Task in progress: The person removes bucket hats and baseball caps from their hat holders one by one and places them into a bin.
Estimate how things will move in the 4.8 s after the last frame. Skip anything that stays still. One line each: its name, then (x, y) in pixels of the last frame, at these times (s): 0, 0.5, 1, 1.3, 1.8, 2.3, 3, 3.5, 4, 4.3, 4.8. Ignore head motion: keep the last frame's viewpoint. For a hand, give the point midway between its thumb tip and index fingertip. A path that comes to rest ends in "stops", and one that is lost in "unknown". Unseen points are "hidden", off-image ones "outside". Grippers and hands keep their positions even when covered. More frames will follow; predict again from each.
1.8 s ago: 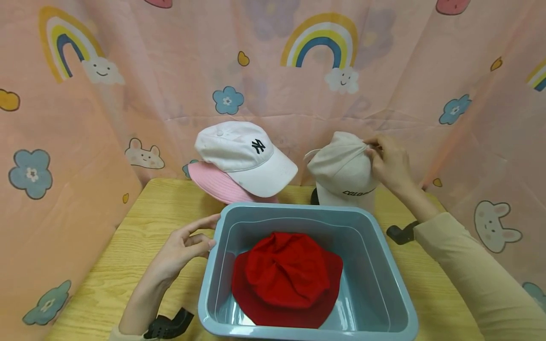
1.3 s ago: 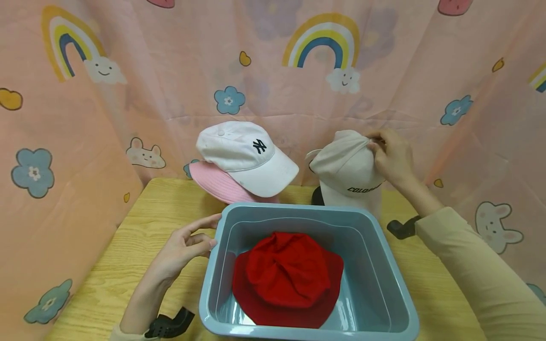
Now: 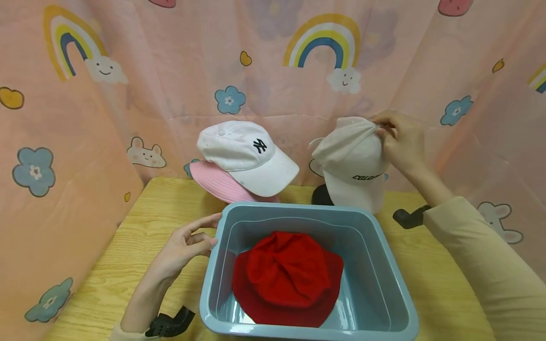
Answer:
cream Colorado baseball cap: (352, 160) (357, 160) (361, 158) (366, 157) (374, 154) (380, 150) (386, 151) (384, 155) (381, 158) (378, 161) (376, 166)
right hand: (380, 124) (390, 120) (399, 118) (407, 116) (417, 113) (429, 107) (440, 102) (439, 106) (436, 110) (435, 112) (436, 115)

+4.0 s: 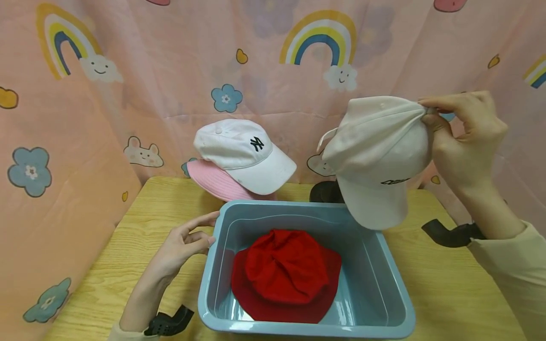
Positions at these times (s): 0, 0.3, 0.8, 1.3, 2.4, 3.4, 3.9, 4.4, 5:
cream Colorado baseball cap: (377, 155) (375, 157) (372, 162) (365, 167) (351, 184) (336, 212) (324, 232) (311, 242) (304, 252)
right hand: (431, 106) (430, 109) (431, 112) (423, 114) (402, 132) (386, 164) (366, 190) (348, 204) (336, 217)

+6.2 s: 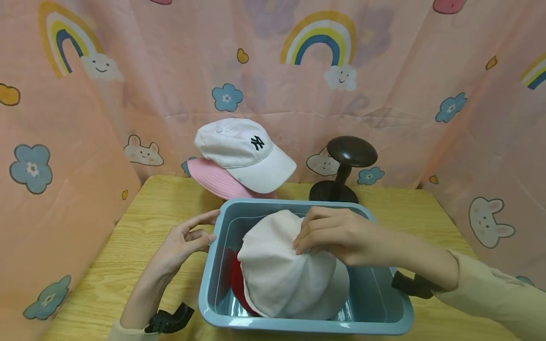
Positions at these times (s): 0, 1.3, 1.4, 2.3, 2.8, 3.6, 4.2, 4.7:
cream Colorado baseball cap: (290, 266) (290, 274) (289, 274) (290, 274) (290, 275) stops
right hand: (311, 246) (281, 258) (281, 260) (289, 280) (284, 283) unknown

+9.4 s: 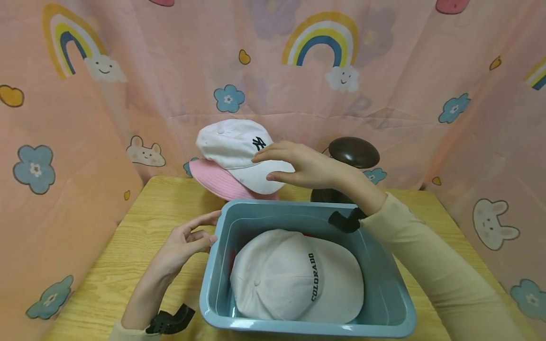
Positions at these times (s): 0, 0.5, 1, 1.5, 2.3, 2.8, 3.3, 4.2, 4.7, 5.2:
right hand: (268, 171) (260, 158) (252, 148) (244, 139) (234, 130) (228, 129) (226, 131) (227, 133) (228, 133) (229, 128)

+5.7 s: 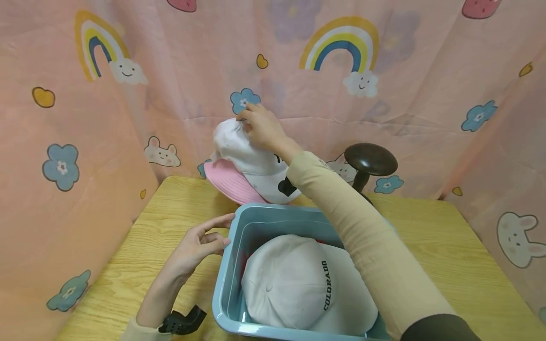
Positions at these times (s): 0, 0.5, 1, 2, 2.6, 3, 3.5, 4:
white NY baseball cap: (254, 160) (258, 158) (263, 157) (271, 154) (277, 152) (282, 149) (285, 147) (290, 145)
right hand: (249, 124) (260, 121) (272, 120) (291, 120) (299, 114) (306, 109) (311, 107) (319, 102)

